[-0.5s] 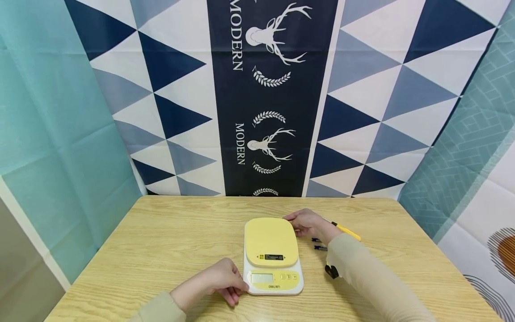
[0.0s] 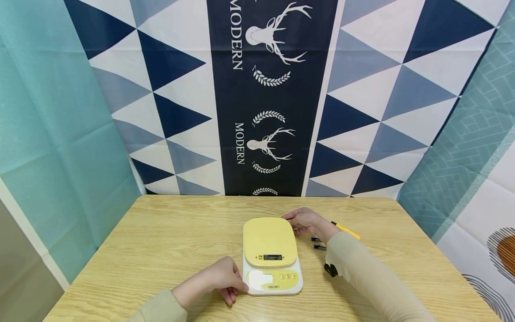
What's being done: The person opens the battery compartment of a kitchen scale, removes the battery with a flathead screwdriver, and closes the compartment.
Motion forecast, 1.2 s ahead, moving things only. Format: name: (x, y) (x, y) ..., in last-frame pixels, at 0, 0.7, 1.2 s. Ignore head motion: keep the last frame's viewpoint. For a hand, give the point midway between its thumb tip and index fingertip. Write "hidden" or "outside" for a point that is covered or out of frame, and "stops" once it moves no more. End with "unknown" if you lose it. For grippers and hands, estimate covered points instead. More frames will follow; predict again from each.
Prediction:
left hand: (251, 291) (252, 278) (252, 278)

